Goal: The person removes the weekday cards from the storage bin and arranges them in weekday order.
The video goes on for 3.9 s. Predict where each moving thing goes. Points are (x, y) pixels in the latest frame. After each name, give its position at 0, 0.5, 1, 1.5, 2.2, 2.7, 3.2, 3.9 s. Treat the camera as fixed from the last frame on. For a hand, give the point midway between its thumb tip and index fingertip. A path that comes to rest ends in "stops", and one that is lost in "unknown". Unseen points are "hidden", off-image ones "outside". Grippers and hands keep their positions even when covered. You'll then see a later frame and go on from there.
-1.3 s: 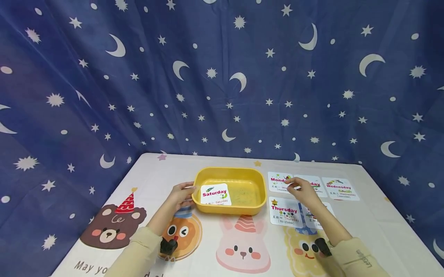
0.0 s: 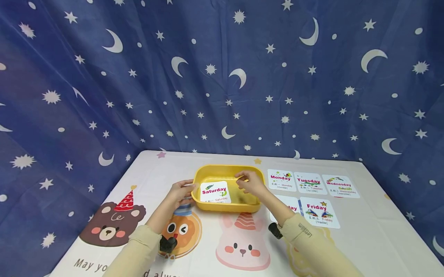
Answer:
right hand: (236, 179) (227, 187) (225, 189) (225, 189) (225, 192) (227, 191) (228, 185) (230, 177)

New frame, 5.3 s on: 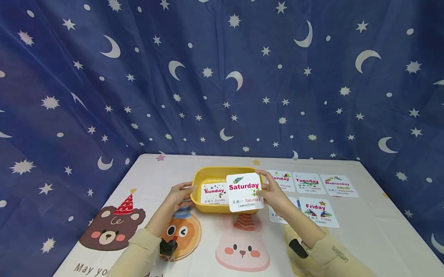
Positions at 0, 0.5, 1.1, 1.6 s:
Saturday flashcard: (245, 192) (264, 196) (293, 204) (321, 206)
right hand: (256, 181) (273, 185) (302, 193) (329, 195)

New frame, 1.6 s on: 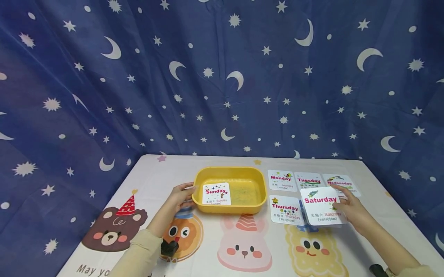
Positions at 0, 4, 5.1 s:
Saturday flashcard: (323, 205) hidden (356, 217)

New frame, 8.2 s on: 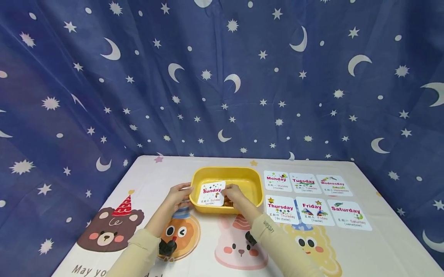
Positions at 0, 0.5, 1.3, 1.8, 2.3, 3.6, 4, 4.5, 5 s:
Sunday flashcard: (212, 193) (212, 192) (213, 184) (220, 176) (238, 182) (278, 225) (284, 236) (290, 244) (289, 246)
right hand: (222, 190) (222, 191) (225, 178) (232, 168) (248, 172) (286, 214) (293, 226) (296, 235) (293, 235)

